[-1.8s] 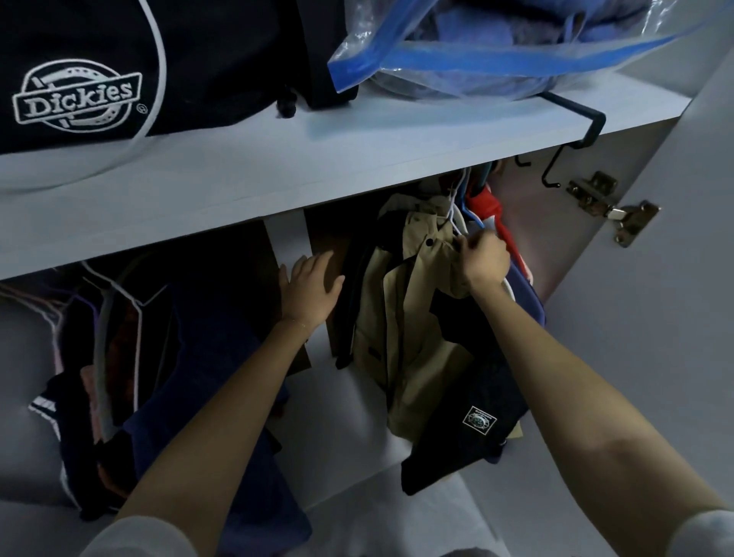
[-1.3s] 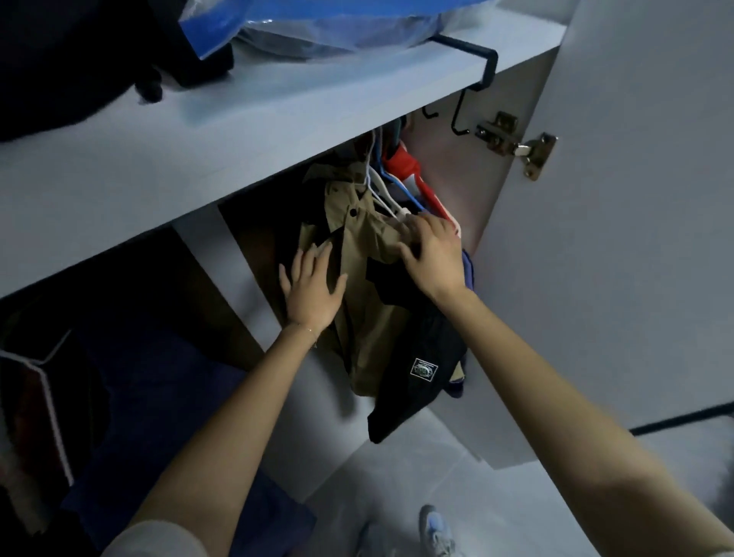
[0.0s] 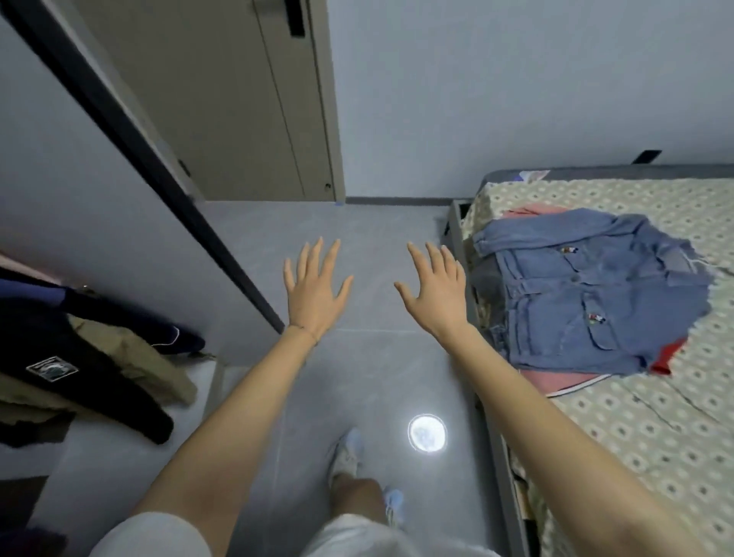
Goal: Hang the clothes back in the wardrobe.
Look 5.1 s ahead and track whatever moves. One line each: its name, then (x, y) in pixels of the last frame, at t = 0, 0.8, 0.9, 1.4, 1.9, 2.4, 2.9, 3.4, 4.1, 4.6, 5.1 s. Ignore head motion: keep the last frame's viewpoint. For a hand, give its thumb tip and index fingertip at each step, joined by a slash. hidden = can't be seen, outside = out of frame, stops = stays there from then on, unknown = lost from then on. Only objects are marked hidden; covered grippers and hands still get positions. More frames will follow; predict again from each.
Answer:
blue denim jacket on a hanger: (585, 293) (585, 293) (585, 293) (585, 293) (585, 293) (575, 297) (586, 289) (629, 251) (623, 194) (504, 186) (422, 243)
left hand: (349, 276)/(334, 243) (568, 199)/(570, 177) (585, 199)/(592, 176) (654, 189)/(659, 170) (656, 228)/(663, 215) (658, 246)/(664, 237) (671, 230)/(660, 227) (722, 175)/(703, 171) (625, 73)/(605, 80) (472, 89)/(456, 104) (351, 166)/(338, 185)
right hand: (399, 281)/(414, 245) (617, 230)/(654, 217) (635, 230)/(673, 219) (690, 224)/(726, 221) (688, 252)/(718, 259) (676, 277)/(705, 286) (697, 262)/(700, 282) outside (706, 87)/(726, 115) (554, 73)/(588, 89) (437, 122)/(475, 132)

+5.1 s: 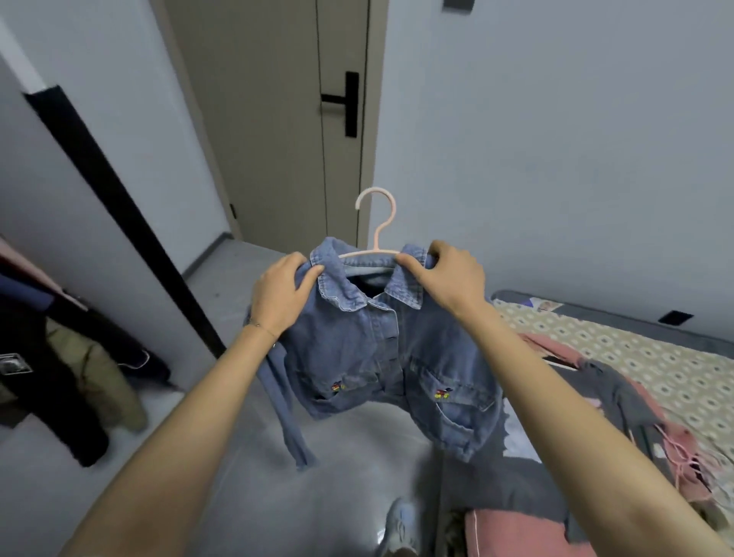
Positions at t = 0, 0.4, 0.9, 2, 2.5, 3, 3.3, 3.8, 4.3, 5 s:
blue denim jacket on a hanger: (384, 350) (283, 375) (153, 395) outside outside outside outside outside outside outside
left hand: (317, 267)/(301, 281) (146, 300)/(133, 322) outside outside outside outside outside outside outside outside
right hand: (400, 253)/(435, 269) (251, 267)/(301, 276) (11, 314)/(95, 299) outside outside outside outside outside outside outside

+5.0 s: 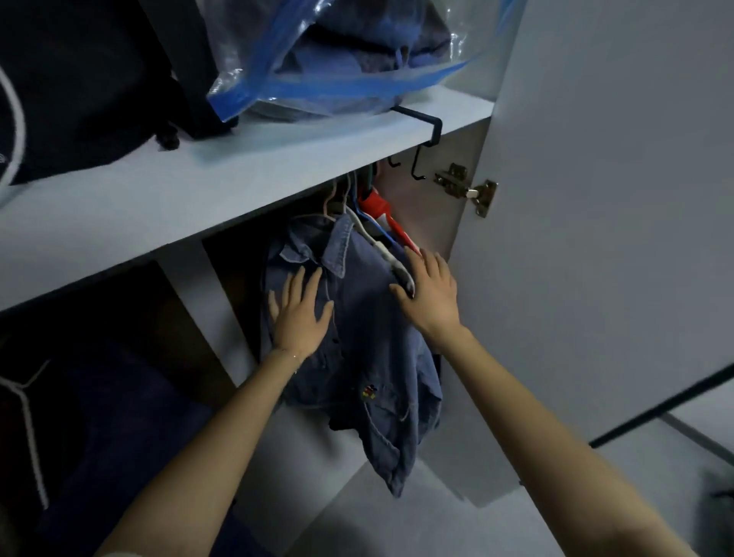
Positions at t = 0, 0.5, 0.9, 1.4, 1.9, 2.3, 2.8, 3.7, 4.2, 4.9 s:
left hand: (329, 301)/(316, 269) (498, 355)/(493, 315) (667, 479)/(659, 429) outside outside outside outside outside outside outside
right hand: (395, 285)/(410, 250) (562, 370)/(588, 330) outside outside outside outside outside outside outside outside

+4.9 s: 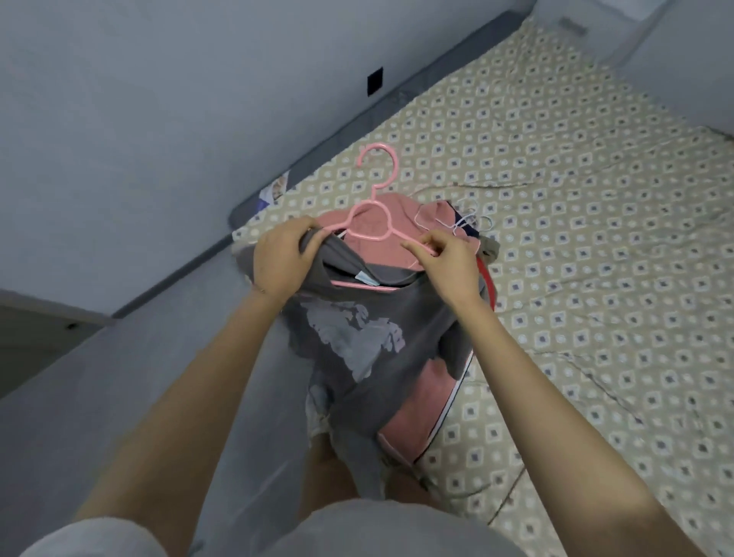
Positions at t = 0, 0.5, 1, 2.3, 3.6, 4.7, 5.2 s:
gray printed T-shirt on a pink hanger: (361, 333) (273, 385) outside outside outside outside outside
left hand: (324, 226)/(318, 235) (95, 367)/(98, 379) outside unknown
right hand: (403, 242)/(418, 257) (200, 325)/(234, 323) outside unknown

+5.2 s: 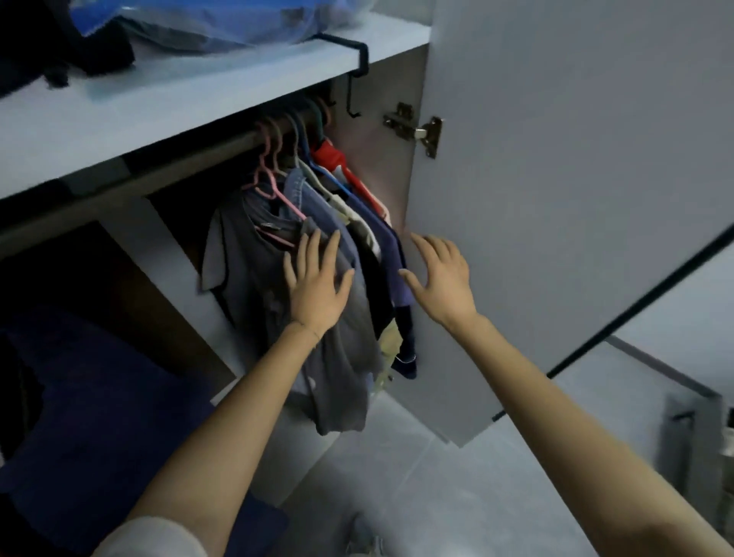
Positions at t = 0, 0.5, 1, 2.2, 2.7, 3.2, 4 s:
left hand: (348, 271)/(334, 240) (535, 363)/(528, 325) outside outside outside outside outside
right hand: (403, 270)/(415, 242) (620, 394)/(647, 355) outside outside outside outside outside

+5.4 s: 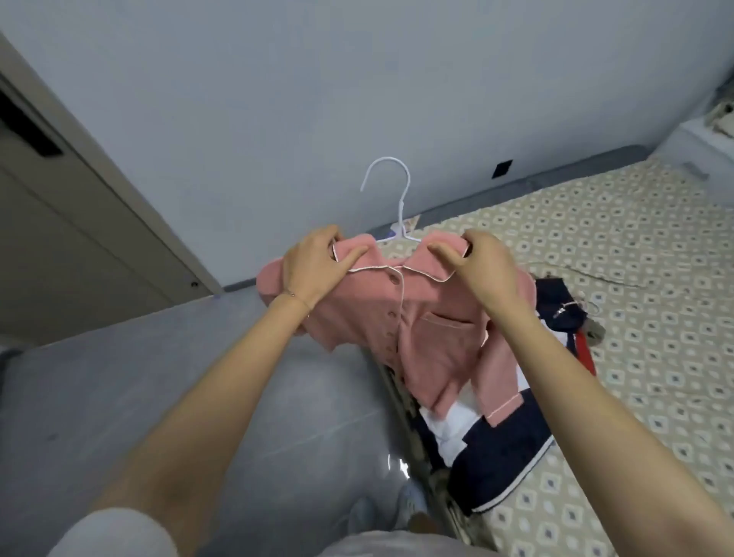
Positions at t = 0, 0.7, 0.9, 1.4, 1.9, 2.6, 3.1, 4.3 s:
pink button-up shirt on a white hanger: (401, 322) (245, 415) (205, 488) outside outside outside outside outside
left hand: (364, 246)/(341, 251) (104, 458)/(84, 483) outside unknown
right hand: (434, 242)/(469, 259) (194, 367)/(251, 344) (88, 498)/(161, 446) outside unknown

